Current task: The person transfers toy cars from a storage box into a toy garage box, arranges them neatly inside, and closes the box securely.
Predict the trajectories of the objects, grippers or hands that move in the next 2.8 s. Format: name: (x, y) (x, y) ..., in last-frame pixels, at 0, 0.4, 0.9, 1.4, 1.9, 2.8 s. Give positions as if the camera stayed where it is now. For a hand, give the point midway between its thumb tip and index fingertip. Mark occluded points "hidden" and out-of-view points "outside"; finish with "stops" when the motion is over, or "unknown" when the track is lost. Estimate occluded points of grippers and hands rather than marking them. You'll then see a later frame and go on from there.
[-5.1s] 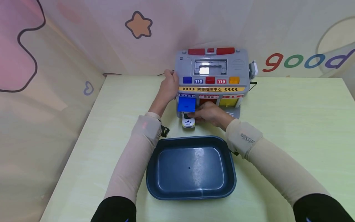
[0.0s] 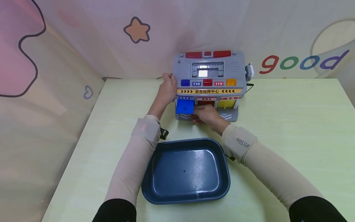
right hand: (192, 110) (192, 114) (188, 97) (184, 95) (186, 91) (185, 91)

